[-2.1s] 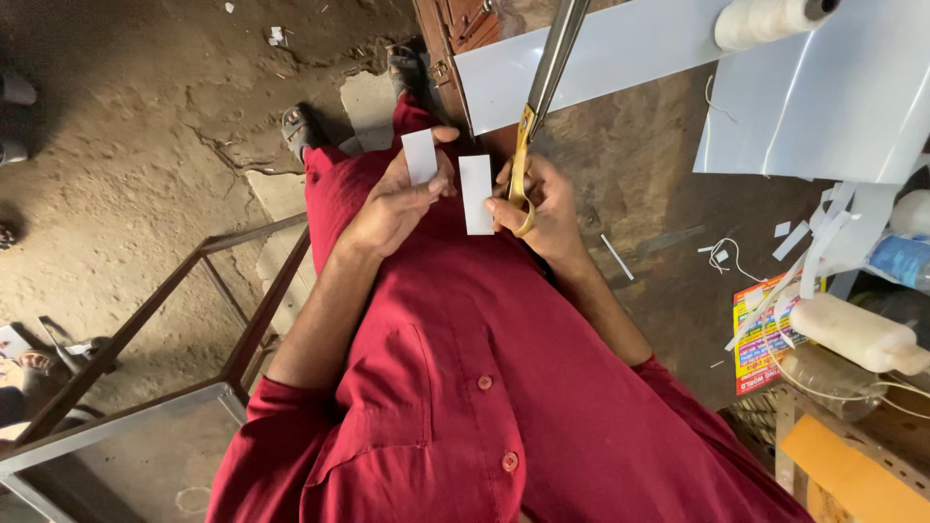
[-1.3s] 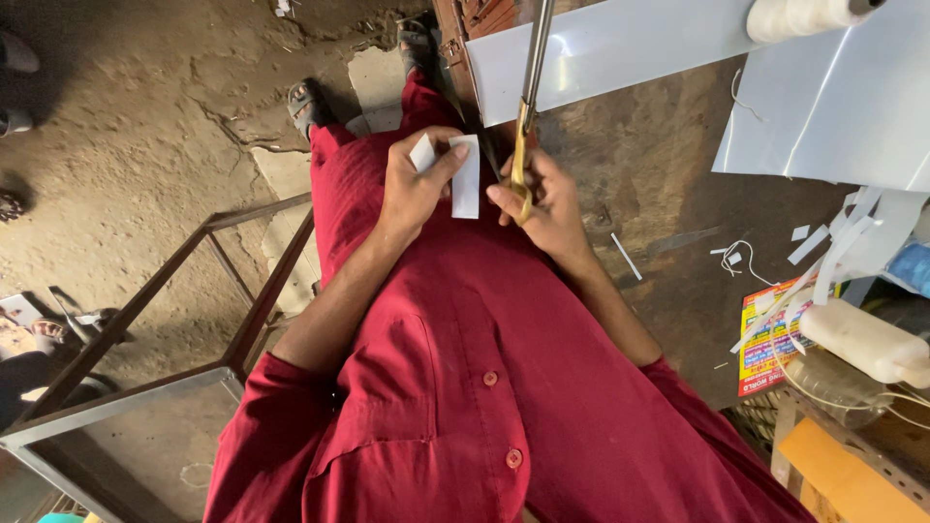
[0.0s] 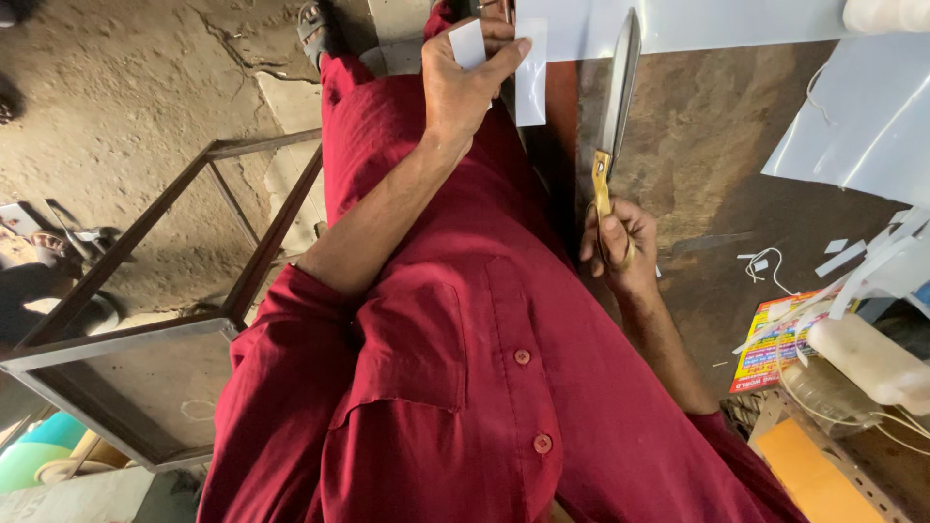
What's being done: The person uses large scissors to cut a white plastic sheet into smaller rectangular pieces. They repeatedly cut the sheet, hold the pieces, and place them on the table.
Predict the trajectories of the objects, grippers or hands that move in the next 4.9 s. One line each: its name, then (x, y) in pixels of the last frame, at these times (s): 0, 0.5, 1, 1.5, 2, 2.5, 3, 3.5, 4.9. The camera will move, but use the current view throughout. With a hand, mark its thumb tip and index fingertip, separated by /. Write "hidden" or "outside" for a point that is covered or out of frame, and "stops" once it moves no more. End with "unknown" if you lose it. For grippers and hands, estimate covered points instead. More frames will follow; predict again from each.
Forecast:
large scissors with brass handles: (604, 148) (561, 159) (548, 135) (548, 138) (550, 139) (545, 127) (548, 131) (548, 122) (583, 32)
long white plastic strip: (683, 19) (680, 30) (669, 30) (660, 36) (662, 35) (650, 30) (651, 30) (653, 28) outside
stack of small white plastic pieces: (466, 45) (467, 48) (467, 54) (471, 59) (476, 40) (468, 47) (473, 53) (470, 48) (480, 91)
small white plastic rectangle: (530, 73) (530, 76) (530, 82) (533, 87) (528, 62) (523, 61) (529, 66) (527, 60) (510, 112)
left hand: (523, 43)/(518, 37) (522, 46)/(519, 41) (520, 49)/(518, 50) (522, 54)/(519, 53) (522, 16)/(509, 34) (508, 20)/(507, 51) (514, 30)/(511, 55) (509, 22)/(507, 53) (481, 40)/(529, 48)
right hand: (609, 215)/(586, 222) (589, 235)/(563, 240) (560, 197)/(542, 211) (535, 198)/(540, 212) (535, 201)/(543, 214) (546, 186)/(542, 204) (530, 191)/(542, 203) (545, 176)/(545, 193) (519, 126)/(539, 103)

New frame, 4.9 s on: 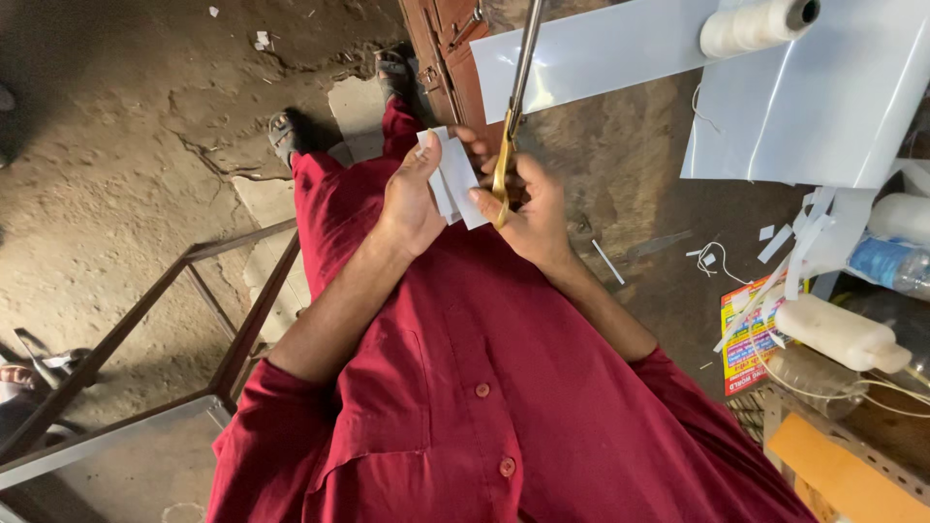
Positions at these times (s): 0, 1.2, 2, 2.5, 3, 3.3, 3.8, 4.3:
large scissors with brass handles: (511, 116) (529, 171) (507, 214) (491, 196) (488, 193) (490, 195) (491, 195) (491, 180)
long white plastic strip: (603, 51) (586, 70) (560, 94) (557, 99) (558, 91) stops
stack of small white plastic pieces: (436, 171) (429, 130) (400, 139) (402, 139) (406, 141) (405, 142) (401, 117) (403, 121)
small white plastic rectangle: (464, 185) (488, 141) (464, 152) (464, 155) (466, 155) (465, 156) (460, 131) (462, 129)
left hand: (430, 133)/(470, 133) (478, 124)/(466, 114) (450, 130)/(444, 124) (451, 132)/(447, 126) (452, 131)/(448, 129) (452, 132)/(448, 129) (447, 105)/(442, 102) (445, 104)/(441, 94)
right hand: (473, 195)/(487, 174) (520, 233)/(524, 237) (539, 275)/(521, 279) (513, 250)/(503, 258) (494, 247)/(497, 256) (490, 252)/(499, 258) (490, 253)/(502, 261) (499, 235)/(500, 247)

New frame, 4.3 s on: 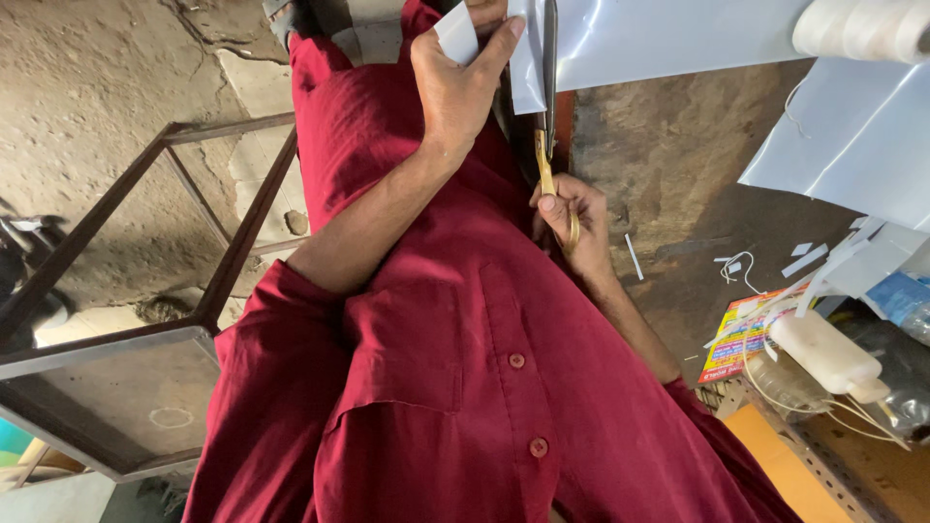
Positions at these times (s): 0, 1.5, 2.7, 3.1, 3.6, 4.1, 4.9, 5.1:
large scissors with brass handles: (545, 131) (544, 121) (583, 58) (595, 71) (606, 67) (575, 116) (566, 179) (551, 185)
long white plastic strip: (666, 32) (671, 24) outside outside outside (715, 2) (674, 5) (663, 12)
stack of small white plastic pieces: (456, 35) (457, 35) (458, 85) (450, 93) (469, 98) (481, 62) (451, 36) (451, 44)
small white plastic rectangle: (527, 60) (528, 51) (507, 154) (518, 164) (519, 130) (529, 90) (520, 52) (519, 59)
left hand: (515, 22)/(511, 7) (519, 19)/(514, 10) (447, 14)/(479, 28) (439, 20)/(481, 78) (520, 109)/(522, 106) (527, 66)/(528, 48) (516, 36)/(505, 6) (512, 44)/(502, 11)
right hand: (543, 199)/(538, 210) (525, 190)/(535, 200) (515, 159)/(530, 141) (526, 169)/(542, 148) (553, 155)/(559, 143) (548, 192)/(548, 195) (589, 247)/(561, 252) (582, 253)/(553, 256)

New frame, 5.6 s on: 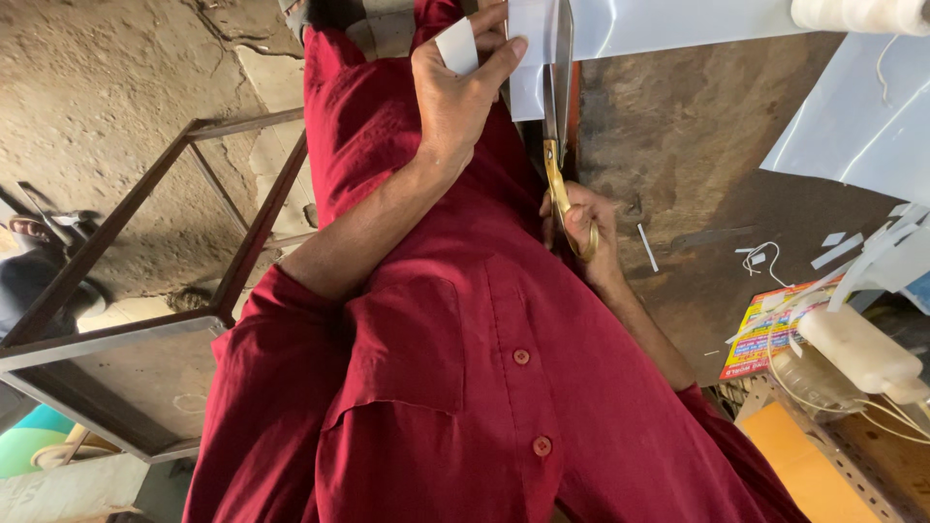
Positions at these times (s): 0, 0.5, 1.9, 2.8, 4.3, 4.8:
large scissors with brass handles: (554, 142) (547, 133) (550, 115) (549, 115) (561, 16) (614, 24)
long white plastic strip: (666, 20) (660, 31) (656, 28) (642, 21) outside outside
stack of small white plastic pieces: (456, 48) (466, 55) (468, 32) (469, 34) (475, 86) (465, 78)
small white plastic rectangle: (526, 67) (530, 72) (529, 47) (529, 45) (500, 119) (518, 113)
left hand: (517, 45)/(506, 7) (520, 47)/(518, 23) (514, 10)/(513, 43) (518, 16)/(520, 32) (493, 56)/(528, 30) (476, 54)/(509, 40)
right hand: (583, 215)/(545, 216) (556, 201)/(541, 208) (556, 184)/(543, 193) (529, 179)/(540, 194) (506, 136)/(524, 95) (533, 129)/(556, 103)

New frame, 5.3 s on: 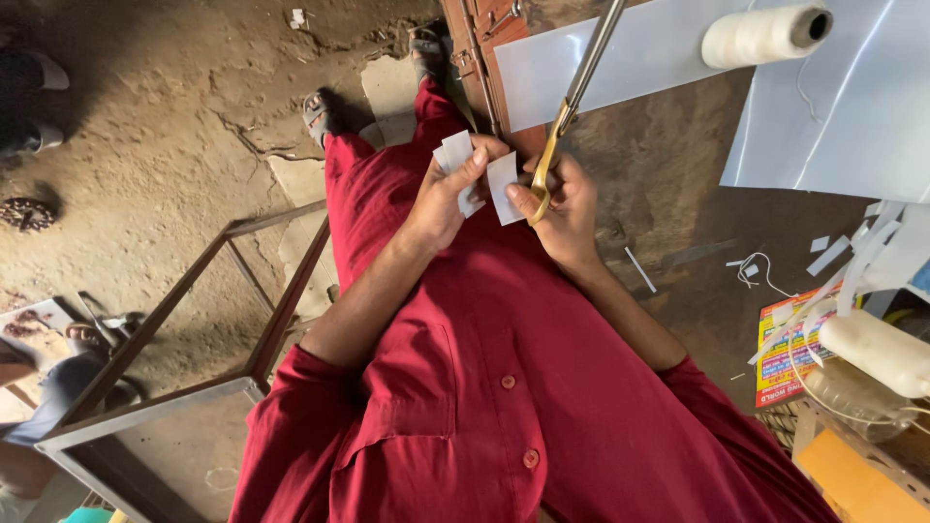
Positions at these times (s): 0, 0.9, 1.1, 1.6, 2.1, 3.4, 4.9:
large scissors with brass handles: (564, 116) (566, 175) (560, 175) (543, 227) (516, 190) (517, 183) (522, 180)
long white plastic strip: (622, 55) (592, 73) (589, 76) (574, 92) (576, 95) (571, 99) (572, 103)
stack of small white plastic pieces: (458, 166) (452, 132) (448, 136) (429, 134) (431, 134) (435, 122) (441, 135)
small white plastic rectangle: (504, 189) (506, 145) (505, 139) (489, 140) (492, 143) (490, 125) (489, 138)
left hand: (486, 156)/(497, 156) (496, 127)/(488, 122) (496, 126)/(487, 117) (476, 123)/(466, 107) (479, 126)/(471, 112) (470, 101)/(473, 116) (472, 113)/(473, 124)
right hand: (510, 189)/(527, 170) (555, 235)/(556, 240) (551, 239)/(554, 243) (584, 289)/(561, 290) (537, 245)/(524, 253) (526, 235)/(525, 247) (513, 220)/(523, 231)

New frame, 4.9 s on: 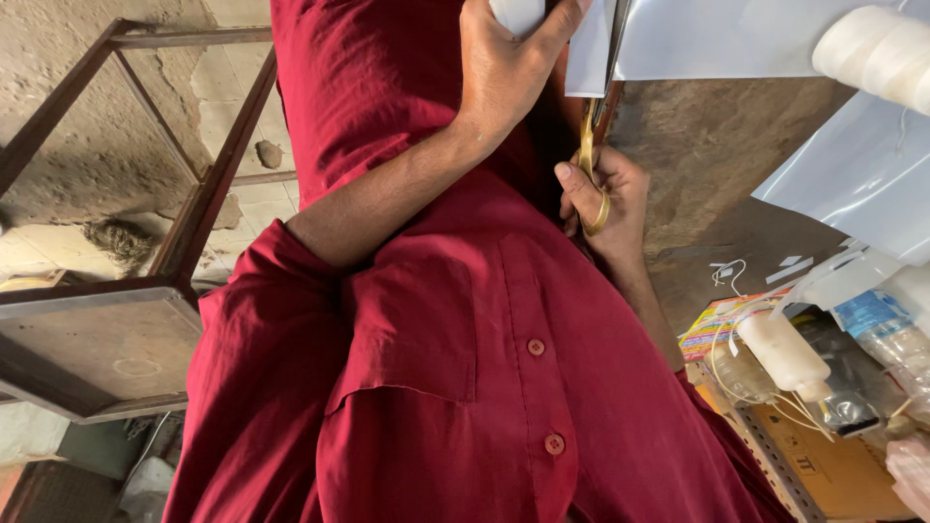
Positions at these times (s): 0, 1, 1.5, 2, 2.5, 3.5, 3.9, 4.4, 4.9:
large scissors with brass handles: (591, 113) (650, 12) (708, 39) (661, 86) (633, 101) (596, 151) (583, 117) stops
long white plastic strip: (719, 36) outside outside outside outside (771, 4) (749, 18) (741, 21) (734, 25)
stack of small white plastic pieces: (517, 13) (534, 99) (512, 87) (521, 16) (528, 1) outside outside outside (501, 4)
small white plastic rectangle: (587, 46) (559, 133) (582, 130) (568, 69) (596, 40) (580, 26) (577, 36) (579, 43) (579, 46)
left hand: outside/(571, 14) (564, 60)/(603, 57) (553, 84)/(563, 72) (572, 40)/(575, 34) (597, 23)/outside (578, 2)/outside (575, 8)/outside (574, 16)/outside (573, 21)/outside
right hand: (563, 165)/(568, 179) (564, 138)/(585, 106) (590, 137)/(613, 117) (612, 166)/(599, 168) (590, 175)/(581, 177) (615, 242)/(570, 228) (592, 206)/(556, 198) (595, 200)/(557, 194) (560, 190)/(552, 197)

